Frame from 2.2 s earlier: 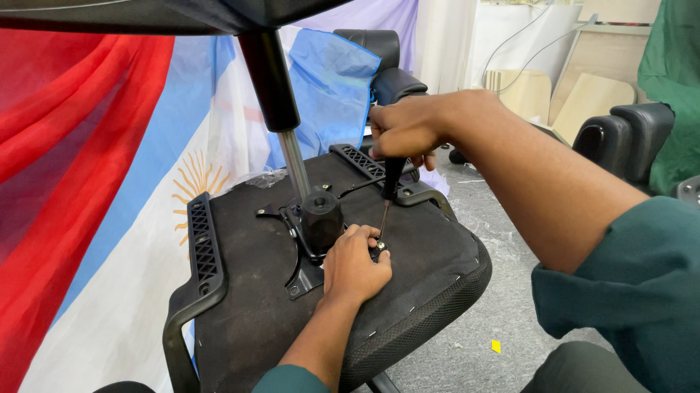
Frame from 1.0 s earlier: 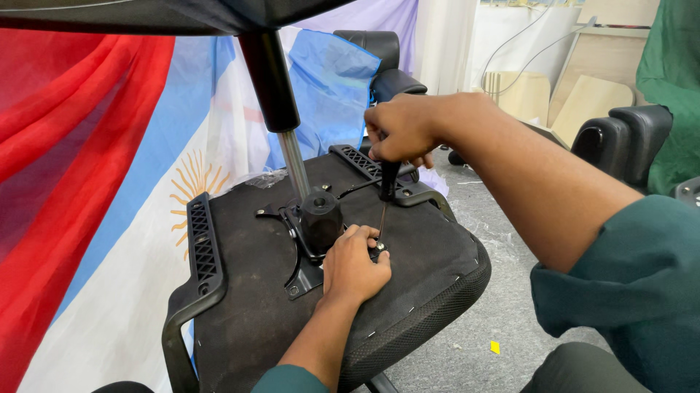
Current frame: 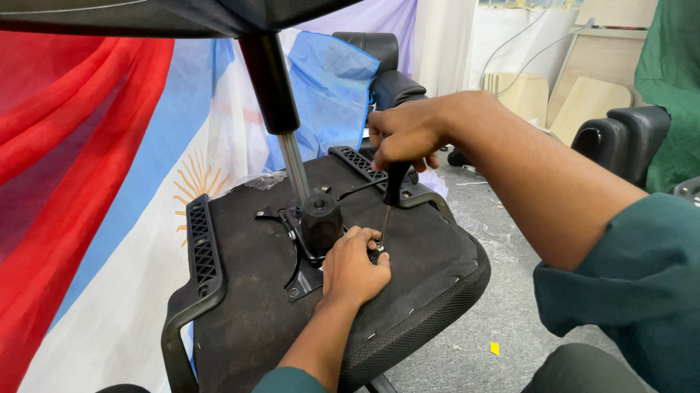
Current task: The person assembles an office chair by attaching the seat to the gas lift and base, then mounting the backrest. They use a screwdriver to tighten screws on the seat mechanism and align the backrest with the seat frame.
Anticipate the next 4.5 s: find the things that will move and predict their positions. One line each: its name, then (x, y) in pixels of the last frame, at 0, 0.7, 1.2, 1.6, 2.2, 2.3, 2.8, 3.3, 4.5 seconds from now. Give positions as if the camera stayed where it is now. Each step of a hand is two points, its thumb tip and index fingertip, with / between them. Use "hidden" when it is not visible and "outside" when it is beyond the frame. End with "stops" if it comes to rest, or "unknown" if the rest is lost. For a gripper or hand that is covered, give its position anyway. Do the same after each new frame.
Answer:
right hand: (380, 162)/(387, 146) (372, 156)/(391, 147) (373, 159)/(384, 142) (372, 161)/(395, 151) (373, 164)/(397, 156) (375, 165)/(391, 151) (372, 163)/(387, 147) (374, 160)/(391, 152) (373, 174)/(386, 159)

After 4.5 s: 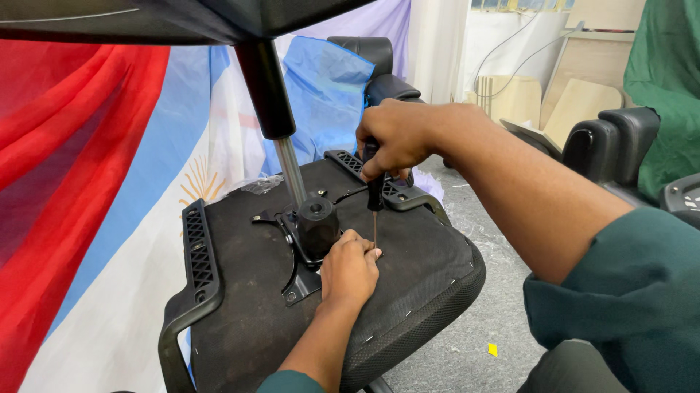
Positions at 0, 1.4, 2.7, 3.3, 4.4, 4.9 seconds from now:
right hand: (367, 178)/(380, 164) (375, 180)/(366, 163) (361, 179)/(359, 164) (347, 176)/(334, 176) (362, 130)/(365, 154) (341, 133)/(359, 155)

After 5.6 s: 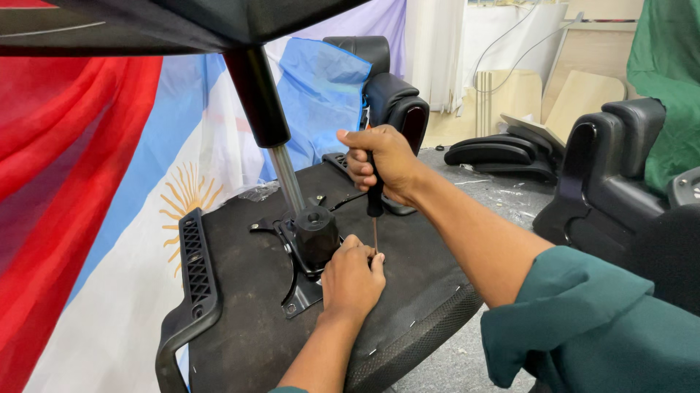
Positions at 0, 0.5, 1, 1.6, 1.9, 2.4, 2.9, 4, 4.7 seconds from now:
right hand: (340, 131)/(368, 155) (334, 129)/(358, 156) (361, 121)/(359, 156) (337, 134)/(355, 157) (339, 128)/(367, 156) (343, 125)/(361, 155) (382, 119)/(375, 144) (341, 125)/(363, 153) (335, 126)/(361, 156)

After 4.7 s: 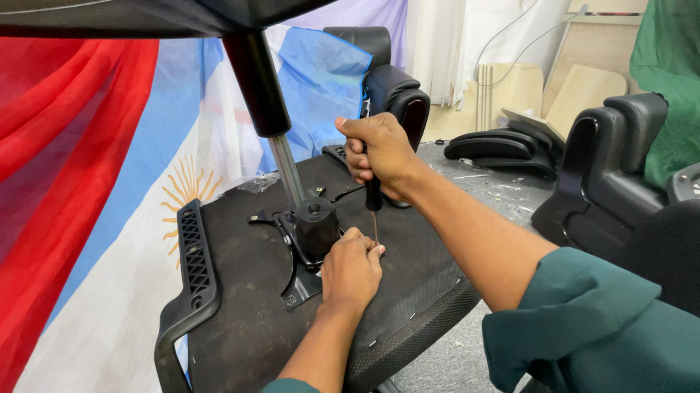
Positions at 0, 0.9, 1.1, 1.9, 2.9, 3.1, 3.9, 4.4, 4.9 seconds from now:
black-handled screwdriver: (373, 194) (368, 198) (372, 196) (374, 198) (378, 202) (378, 199) (411, 223) (405, 232) (404, 232)
right hand: (339, 119)/(364, 149) (330, 138)/(352, 160) (335, 135)/(358, 161) (350, 129)/(371, 156) (364, 136)/(363, 162) (351, 145)/(363, 159) (417, 234)/(433, 217) (415, 251)/(427, 237) (414, 251)/(424, 238)

